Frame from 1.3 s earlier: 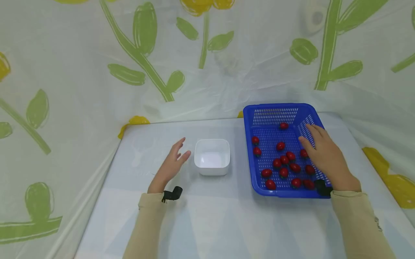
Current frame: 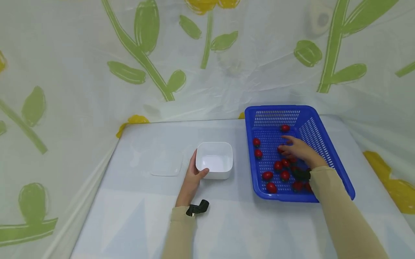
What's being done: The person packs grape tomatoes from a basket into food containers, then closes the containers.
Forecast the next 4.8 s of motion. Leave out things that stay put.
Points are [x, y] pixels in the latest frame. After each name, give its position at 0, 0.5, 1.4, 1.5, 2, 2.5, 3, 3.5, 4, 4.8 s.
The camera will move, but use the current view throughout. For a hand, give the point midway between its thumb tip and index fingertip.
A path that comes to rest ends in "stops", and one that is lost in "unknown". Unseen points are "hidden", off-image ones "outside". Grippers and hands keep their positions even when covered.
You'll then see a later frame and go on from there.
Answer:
red grape tomato: [281, 150] [279, 147] [288, 140] [288, 142] [257, 146] [227, 154] [214, 158] [206, 157] [204, 163] [205, 163]
right hand: [280, 142] [274, 150] [286, 138] [287, 140] [256, 145] [228, 153] [211, 158] [202, 158] [200, 164] [202, 165]

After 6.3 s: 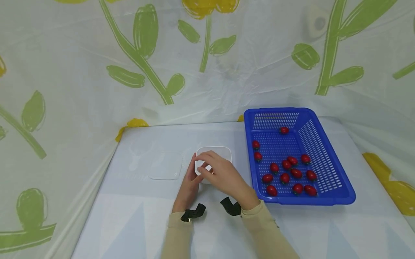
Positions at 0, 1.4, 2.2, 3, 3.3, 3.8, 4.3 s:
right hand: [195, 165] [244, 133] [275, 129] [283, 128] [281, 130] [280, 135] [280, 137]

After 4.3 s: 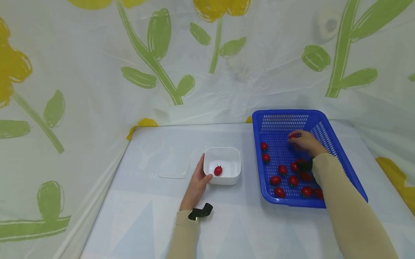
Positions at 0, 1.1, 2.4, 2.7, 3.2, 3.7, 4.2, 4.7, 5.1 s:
red grape tomato: [292, 137] [284, 134] [260, 153] [252, 154] [231, 161] [227, 165] [226, 167] [224, 166] hidden
right hand: [289, 139] [282, 130] [255, 151] [248, 153] [227, 161] [223, 166] stops

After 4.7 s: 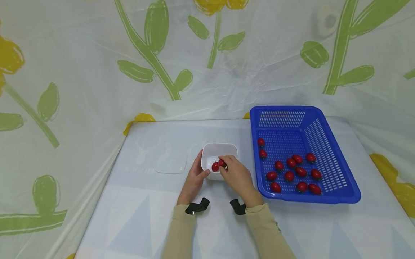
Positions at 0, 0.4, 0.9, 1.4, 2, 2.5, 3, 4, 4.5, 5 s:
right hand: [218, 163] [218, 163] [219, 161] [220, 157] [223, 153] [232, 155] [252, 143] [261, 140] [261, 142] [260, 146]

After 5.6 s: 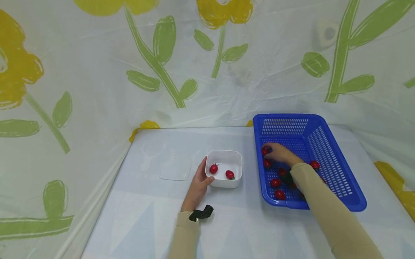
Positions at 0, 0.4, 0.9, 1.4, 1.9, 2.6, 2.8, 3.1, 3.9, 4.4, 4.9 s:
red grape tomato: [265, 150] [268, 148] [269, 141] [270, 137] [273, 133] [271, 139] [269, 140] [261, 148] [240, 158] [224, 169] [225, 168]
right hand: [262, 153] [265, 151] [267, 142] [268, 136] [270, 130] [267, 136] [266, 139] [260, 146] [238, 158] [222, 169] [223, 169]

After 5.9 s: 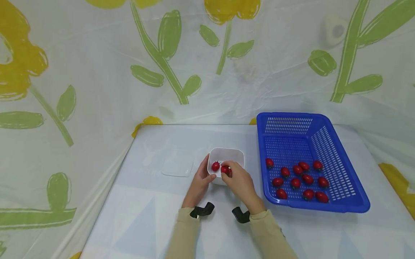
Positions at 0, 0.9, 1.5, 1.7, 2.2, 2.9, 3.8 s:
right hand: [221, 170] [220, 169] [222, 168] [222, 167] [231, 163] [266, 143] [270, 156]

